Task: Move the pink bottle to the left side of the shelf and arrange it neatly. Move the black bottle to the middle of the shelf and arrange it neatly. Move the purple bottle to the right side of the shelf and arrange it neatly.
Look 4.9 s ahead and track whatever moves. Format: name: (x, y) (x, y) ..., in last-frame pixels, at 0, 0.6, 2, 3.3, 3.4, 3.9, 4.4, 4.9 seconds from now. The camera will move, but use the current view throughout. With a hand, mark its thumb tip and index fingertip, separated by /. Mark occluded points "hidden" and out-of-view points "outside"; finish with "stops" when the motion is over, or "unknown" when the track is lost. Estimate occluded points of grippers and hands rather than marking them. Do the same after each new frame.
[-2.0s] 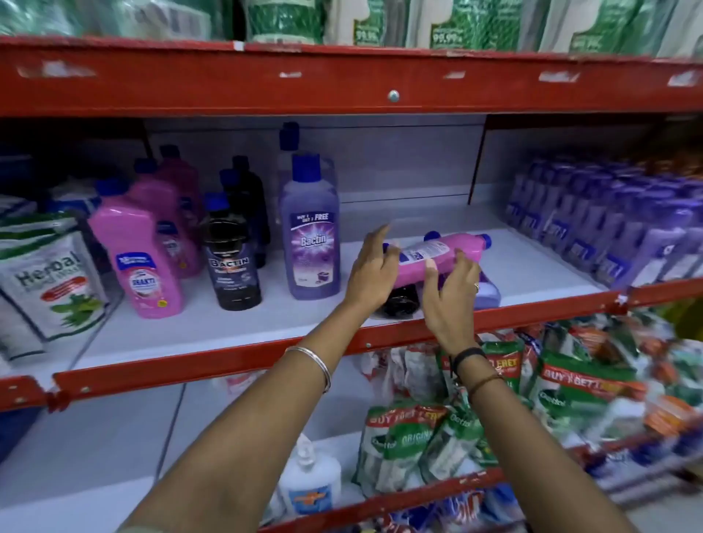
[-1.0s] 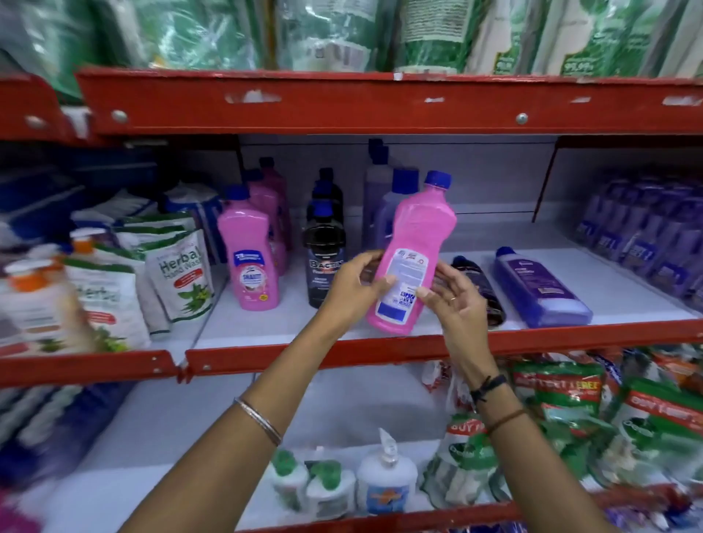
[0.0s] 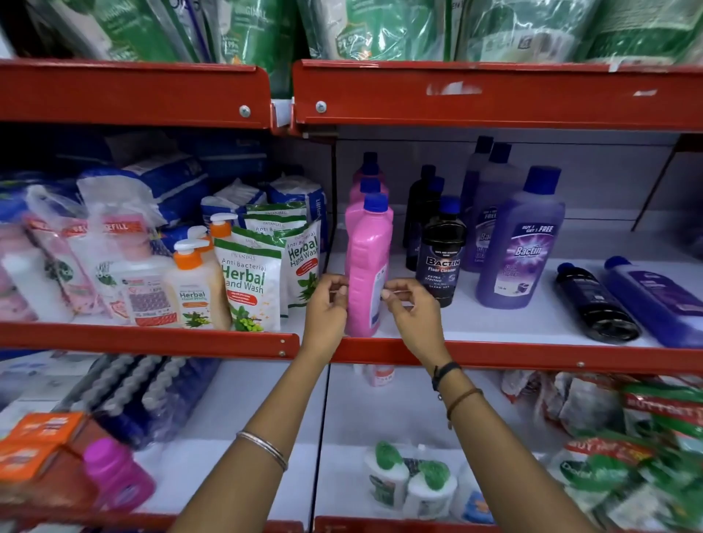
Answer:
black Bactin bottle: (596, 304) (596, 304) (591, 300) (450, 278) stops
left hand: (344, 288)/(352, 282) (352, 293)/(342, 273) (595, 307)/(570, 289) (425, 302)/(431, 281) (435, 301)/(432, 275) (432, 311)/(423, 282) (474, 316)/(469, 291) (662, 307)/(632, 293)
right hand: (385, 292)/(384, 287) (375, 297)/(378, 283) (615, 300)/(611, 307) (468, 297)/(472, 289) (461, 301)/(465, 288) (462, 303)/(462, 284) (523, 296)/(522, 278) (698, 297)/(689, 282)

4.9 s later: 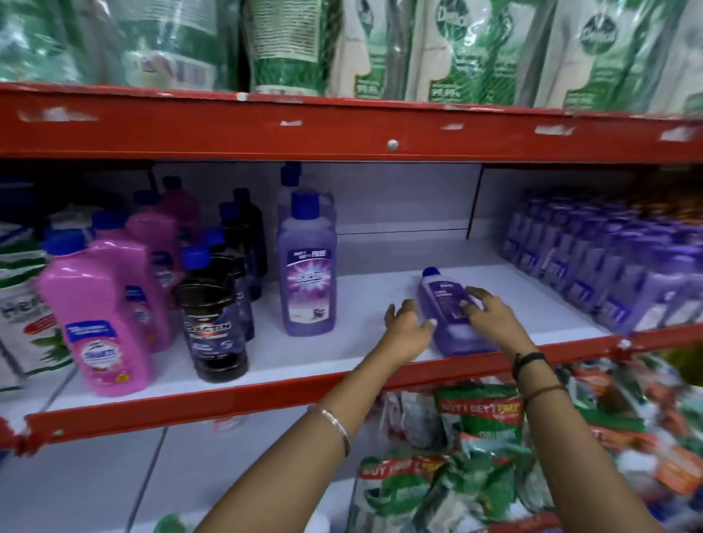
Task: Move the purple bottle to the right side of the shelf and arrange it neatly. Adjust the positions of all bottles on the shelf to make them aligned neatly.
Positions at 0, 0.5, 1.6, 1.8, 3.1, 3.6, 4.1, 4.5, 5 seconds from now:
purple Bactin bottle: (451, 312) (448, 306) (315, 292) (320, 294) stops
left hand: (432, 319)/(419, 306) (456, 323)/(435, 296) (292, 323)/(283, 293) (286, 335)/(289, 316) (260, 332)/(278, 299) (162, 361)/(183, 318) (124, 353)/(167, 300) (89, 379)/(147, 318) outside/(44, 312)
right hand: (464, 305)/(463, 291) (460, 307)/(474, 306) (322, 330)/(343, 303) (335, 323)/(336, 311) (384, 313)/(345, 316) (337, 359)/(314, 338) (253, 321)/(239, 308) (232, 355)/(240, 323) (117, 337)/(101, 325)

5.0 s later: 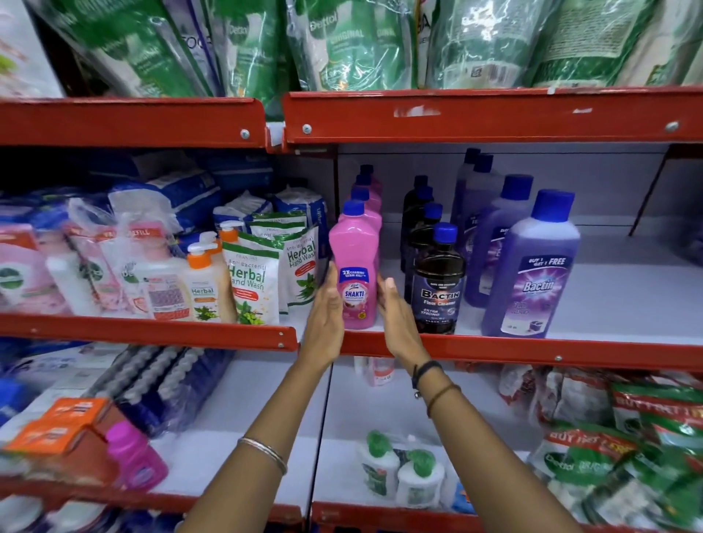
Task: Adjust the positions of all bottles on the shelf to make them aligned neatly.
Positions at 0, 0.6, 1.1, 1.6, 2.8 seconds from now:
left hand: (335, 284)/(332, 257) (317, 296)/(334, 268) (315, 302)/(326, 272) (409, 303)/(406, 282) (473, 285)/(491, 277)
right hand: (383, 280)/(362, 271) (396, 296)/(380, 287) (374, 298)/(362, 292) (472, 296)/(455, 285) (597, 297)/(548, 286)

